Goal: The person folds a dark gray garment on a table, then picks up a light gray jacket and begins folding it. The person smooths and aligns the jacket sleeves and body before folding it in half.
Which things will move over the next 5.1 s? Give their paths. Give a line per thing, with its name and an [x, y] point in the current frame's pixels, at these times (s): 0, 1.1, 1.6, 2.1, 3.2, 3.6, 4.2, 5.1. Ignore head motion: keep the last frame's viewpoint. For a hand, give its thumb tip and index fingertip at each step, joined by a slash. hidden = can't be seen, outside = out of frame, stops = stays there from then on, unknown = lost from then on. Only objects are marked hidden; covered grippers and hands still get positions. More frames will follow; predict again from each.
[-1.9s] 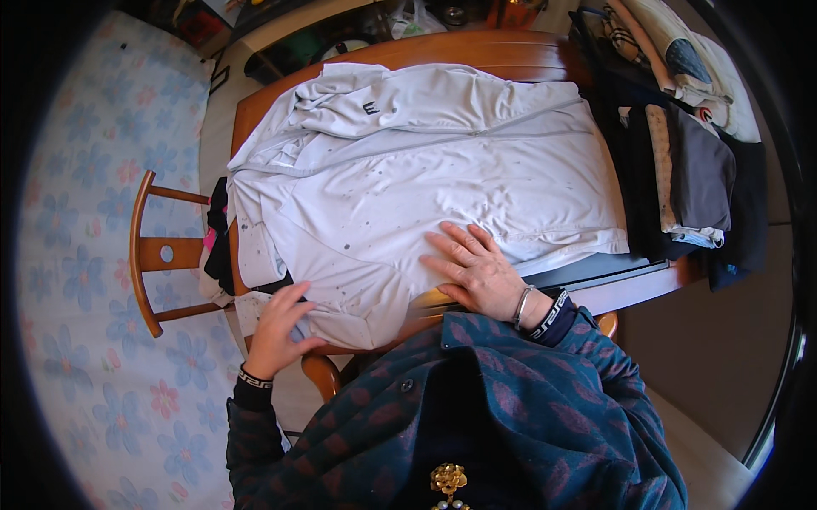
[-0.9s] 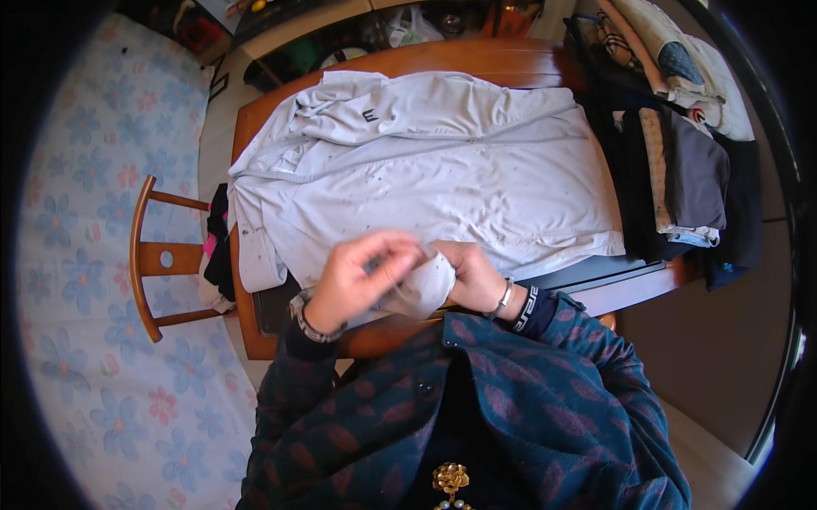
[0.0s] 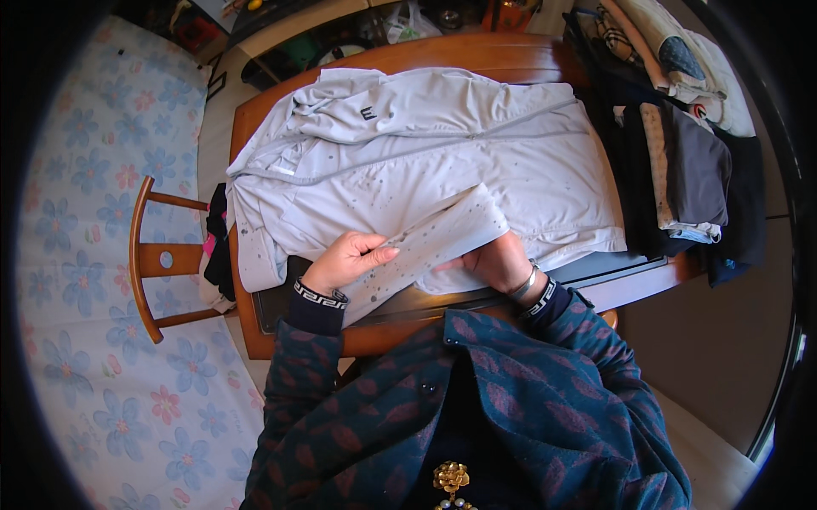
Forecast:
left hand: [397, 252]/[377, 265] [385, 262]/[396, 250] [381, 262]/[392, 250] [385, 259]/[393, 248] [318, 229]/[324, 219] [307, 226]/[315, 212] [387, 236]/[392, 211] [391, 226]/[395, 215]
right hand: [484, 206]/[447, 207] [574, 178]/[542, 163] [587, 166]/[527, 158] [663, 171]/[641, 142] [429, 235]/[423, 225] [418, 230]/[428, 229] [416, 233]/[425, 237] [560, 231]/[566, 220]

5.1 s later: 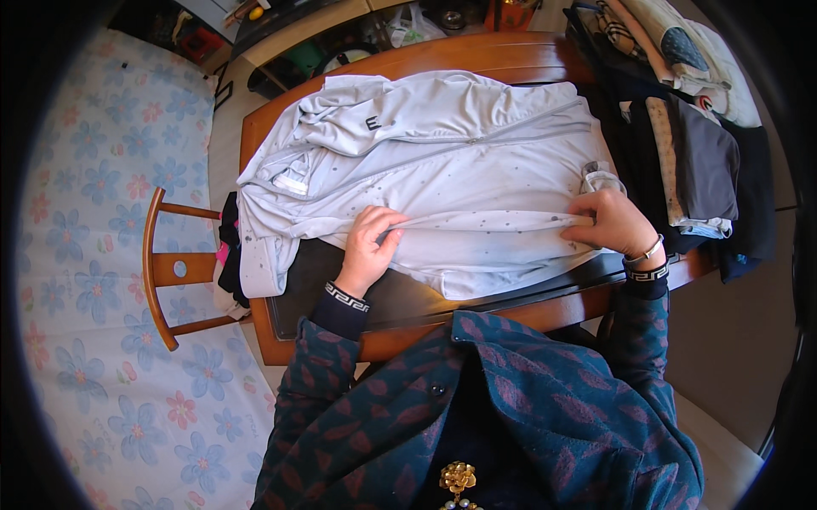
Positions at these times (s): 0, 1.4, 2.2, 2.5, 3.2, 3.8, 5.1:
left hand: [400, 231]/[404, 220] [384, 230]/[391, 217] [427, 280]/[436, 258] [428, 270]/[428, 255] [307, 228]/[313, 211] [454, 277]/[461, 237] [423, 240]/[418, 225]
right hand: [569, 232]/[576, 220] [462, 278]/[450, 231] [464, 271]/[451, 229] [455, 292]/[443, 244] [468, 279]/[448, 264] [460, 273]/[449, 251] [638, 209]/[629, 197]

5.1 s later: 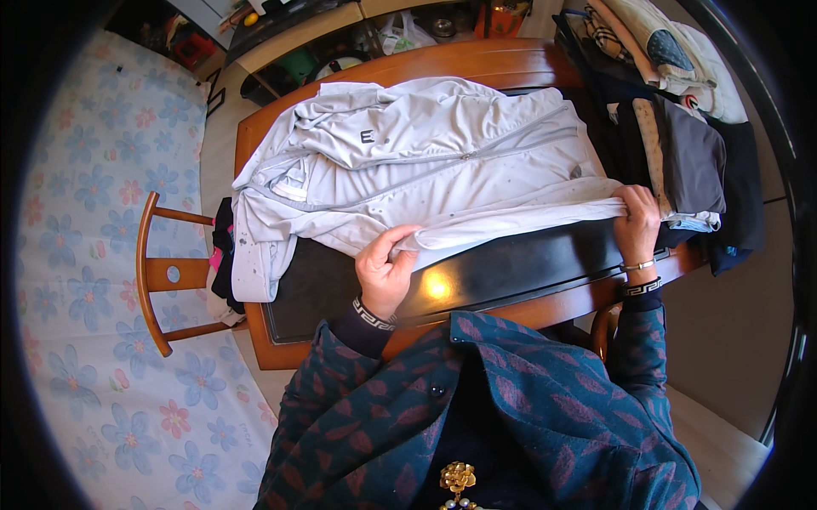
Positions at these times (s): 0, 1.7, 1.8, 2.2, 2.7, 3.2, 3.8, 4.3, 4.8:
light gray jacket: [421, 172] [422, 158] [423, 158] [422, 158] [422, 177] [425, 205] [426, 216] [421, 211] [418, 202]
left hand: [418, 242]/[413, 227] [425, 202]/[421, 177] [435, 213]/[431, 185] [365, 231]/[378, 196] [354, 263]/[368, 244] [342, 282]/[358, 264] [347, 316]/[356, 282] [346, 227]/[322, 191] [356, 244]/[338, 208]
right hand: [627, 207]/[618, 196] [533, 177]/[531, 164] [534, 177]/[532, 164] [552, 197]/[552, 168] [594, 200]/[576, 186] [594, 204]/[579, 189] [613, 243]/[589, 214] [517, 178]/[525, 144] [539, 181]/[554, 150]

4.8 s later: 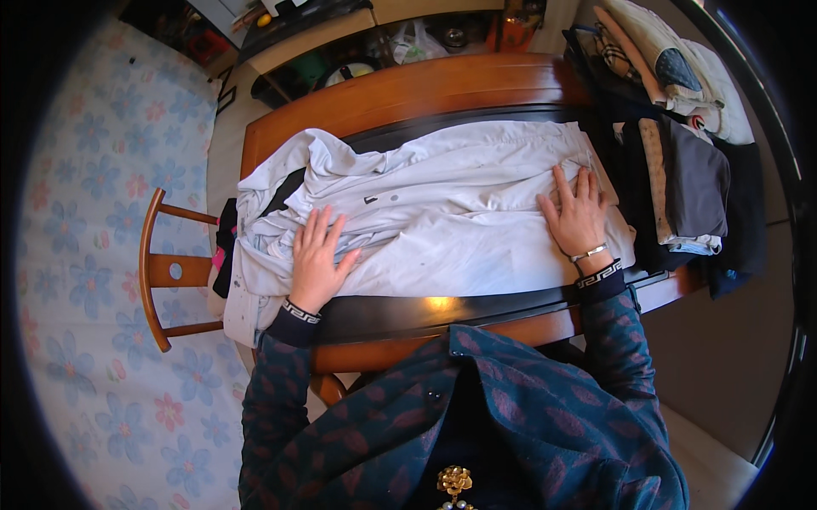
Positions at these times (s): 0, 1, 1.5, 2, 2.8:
light gray jacket: [421, 214] [424, 214] [428, 222] [434, 216] [434, 231]
left hand: [357, 252]/[341, 216] [363, 289]/[351, 287] [350, 279]/[347, 262] [428, 252]/[425, 225] [431, 338]/[439, 339]
right hand: [542, 198]/[558, 167] [541, 196]/[557, 166] [540, 196]/[556, 166] [562, 225]/[569, 210] [600, 244]/[591, 235]

